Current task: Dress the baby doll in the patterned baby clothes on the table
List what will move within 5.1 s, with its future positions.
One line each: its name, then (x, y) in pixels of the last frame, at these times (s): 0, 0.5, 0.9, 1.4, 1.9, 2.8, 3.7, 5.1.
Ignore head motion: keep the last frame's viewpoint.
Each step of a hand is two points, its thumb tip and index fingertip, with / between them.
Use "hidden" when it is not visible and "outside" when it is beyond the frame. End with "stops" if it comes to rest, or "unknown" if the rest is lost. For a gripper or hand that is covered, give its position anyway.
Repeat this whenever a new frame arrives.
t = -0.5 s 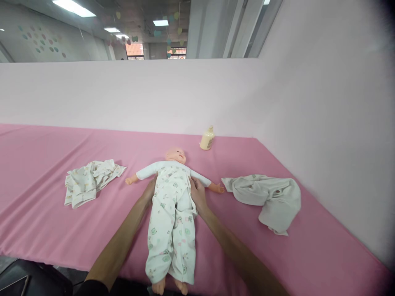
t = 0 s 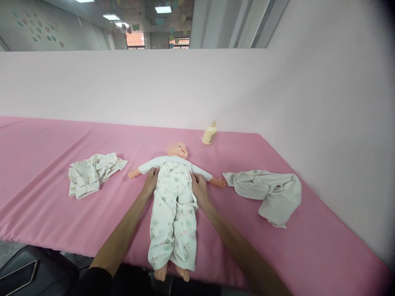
green-patterned baby pants: (174, 210) (175, 214) (174, 215) (174, 223) (174, 225) (174, 227) (175, 230) (176, 238)
left hand: (160, 167)/(160, 174) (156, 179)/(157, 188) (162, 186)/(155, 188) (157, 195)/(154, 196) (164, 233)/(153, 196) (164, 237)/(150, 193) (162, 230)/(154, 210) (168, 292)/(150, 223)
right hand: (191, 173)/(190, 174) (190, 173)/(191, 178) (188, 174)/(192, 181) (192, 198)/(193, 199) (189, 199)/(194, 201) (187, 233)/(190, 207) (188, 228)/(193, 213) (188, 231)/(187, 224)

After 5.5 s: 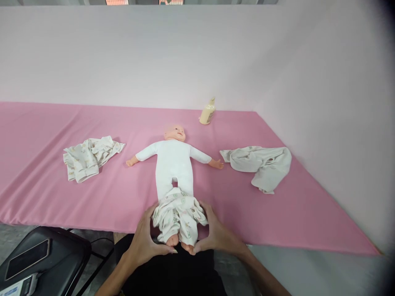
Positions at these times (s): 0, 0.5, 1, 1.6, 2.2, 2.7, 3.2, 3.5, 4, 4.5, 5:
green-patterned baby pants: (178, 215) (179, 210) (178, 211) (179, 231) (178, 246) (181, 258) (189, 265) (191, 239) (208, 228) (237, 230) (279, 233)
left hand: (171, 249)/(155, 204) (171, 239)/(160, 204) (169, 230)/(160, 206) (164, 239)/(161, 224) (159, 259)/(154, 243) (133, 287)/(150, 246) outside/(160, 242) (153, 240)/(165, 225) (165, 193)/(154, 200) (226, 216)/(226, 215) (227, 257)/(231, 222)
right hand: (193, 248)/(195, 201) (188, 245)/(196, 200) (188, 232)/(191, 206) (193, 237)/(195, 233) (191, 251)/(195, 249) (217, 280)/(213, 255) (285, 293)/(244, 255) (236, 235)/(229, 226) (245, 196)/(253, 201) (212, 231)/(221, 189) (282, 174)/(272, 156)

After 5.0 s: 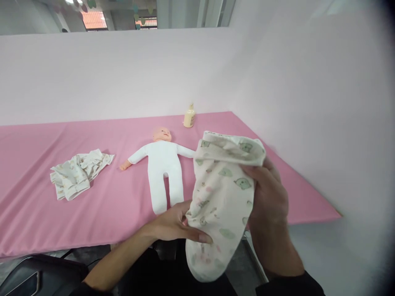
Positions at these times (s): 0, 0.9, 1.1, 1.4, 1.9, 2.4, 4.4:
green-patterned baby pants: (222, 197) (200, 213) (233, 184) (232, 162) stops
yellow-patterned baby pants: (70, 181) (70, 181) (70, 181) (70, 181) (70, 181) (70, 181) (0, 215)
left hand: (209, 237)/(213, 209) (191, 207)/(182, 181) (170, 208)/(167, 187) (136, 223)/(143, 213) (139, 220)/(144, 212) (99, 180)/(93, 172) (13, 182)/(6, 178)
right hand: (238, 160)/(232, 147) (205, 200)/(197, 192) (240, 170)/(236, 165) (241, 157)/(247, 157) (233, 167)/(241, 165) (204, 175)/(209, 168) (204, 176)/(209, 170)

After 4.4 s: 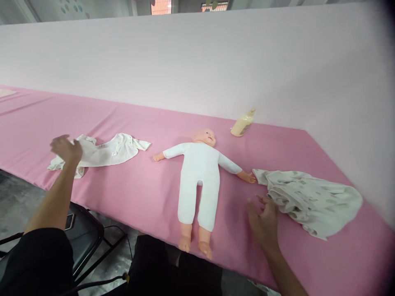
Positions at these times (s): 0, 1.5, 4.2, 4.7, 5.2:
white baby shirt with neck label: (111, 150) (149, 154) (171, 194) (178, 215) (173, 137)
yellow-patterned baby pants: (64, 163) (106, 153) stops
left hand: (76, 141)/(72, 136) (159, 126)/(156, 128) unknown
right hand: (249, 200)/(257, 194) (160, 130)/(162, 133) (241, 201)/(242, 196) (265, 229)/(269, 229) (270, 75)/(286, 82)

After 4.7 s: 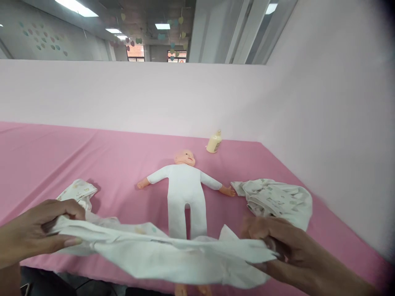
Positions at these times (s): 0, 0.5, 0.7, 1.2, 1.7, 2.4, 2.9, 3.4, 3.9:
white baby shirt with neck label: (170, 255) (154, 162) (170, 114) (175, 120) (169, 152) (169, 148) (170, 152) stops
right hand: (250, 254)/(254, 253) (221, 121)/(233, 124) (225, 89)/(233, 93) (209, 94)/(212, 97) (196, 136)/(197, 138) (197, 159)/(200, 163) (217, 168)/(215, 168) unknown

